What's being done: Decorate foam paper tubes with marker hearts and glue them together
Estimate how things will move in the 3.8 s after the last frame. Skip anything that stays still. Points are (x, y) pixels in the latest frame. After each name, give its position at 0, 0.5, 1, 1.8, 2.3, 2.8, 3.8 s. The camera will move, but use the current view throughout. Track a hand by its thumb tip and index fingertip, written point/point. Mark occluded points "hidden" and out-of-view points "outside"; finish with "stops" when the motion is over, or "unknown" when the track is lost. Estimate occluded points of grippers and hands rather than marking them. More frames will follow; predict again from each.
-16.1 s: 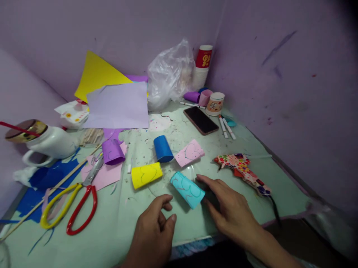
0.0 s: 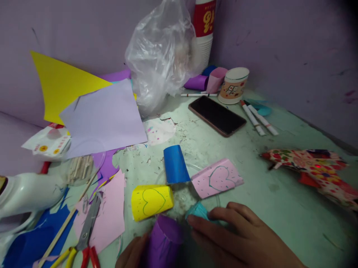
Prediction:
purple foam paper tube: hidden hidden (163, 256) (162, 255) (164, 254) (178, 241) (177, 249)
right hand: (209, 244)/(192, 234) (210, 237)/(192, 227) outside/(197, 251) (172, 253)/(156, 248) outside (235, 231)/(222, 229) (239, 227)/(232, 228)

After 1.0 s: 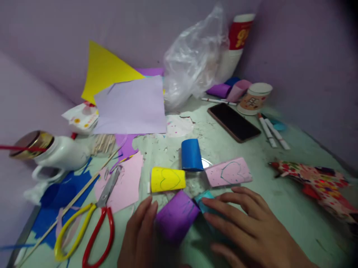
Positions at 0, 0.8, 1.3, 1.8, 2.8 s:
purple foam paper tube: (177, 217) (172, 220) (174, 220) (185, 215) (181, 223)
left hand: (163, 254)/(147, 207) (170, 240)/(165, 213) (160, 243)/(153, 217) (187, 231)/(200, 222) (207, 266)/(215, 252)
right hand: (213, 238)/(205, 220) (184, 216)/(171, 211) (268, 250)/(240, 230) (236, 215)/(225, 213) (240, 215)/(233, 215)

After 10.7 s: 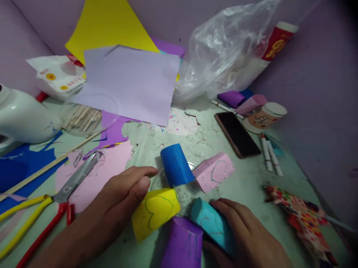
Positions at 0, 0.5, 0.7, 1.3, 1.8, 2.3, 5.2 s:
turquoise foam paper tube: (213, 225) (213, 222) (214, 221) (218, 209) (224, 231) (253, 267) (203, 215)
left hand: (150, 178)/(161, 173) (155, 178)/(159, 180) (155, 179)/(152, 183) (156, 178)/(153, 182) (155, 179)/(155, 179) (156, 179)/(155, 179) unknown

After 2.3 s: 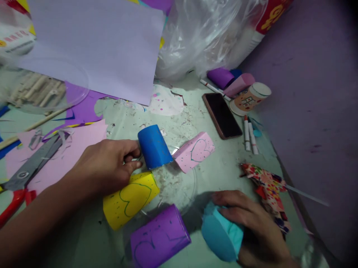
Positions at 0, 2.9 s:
turquoise foam paper tube: (222, 231) (183, 193)
right hand: (224, 230)/(219, 216) (186, 241)/(174, 235)

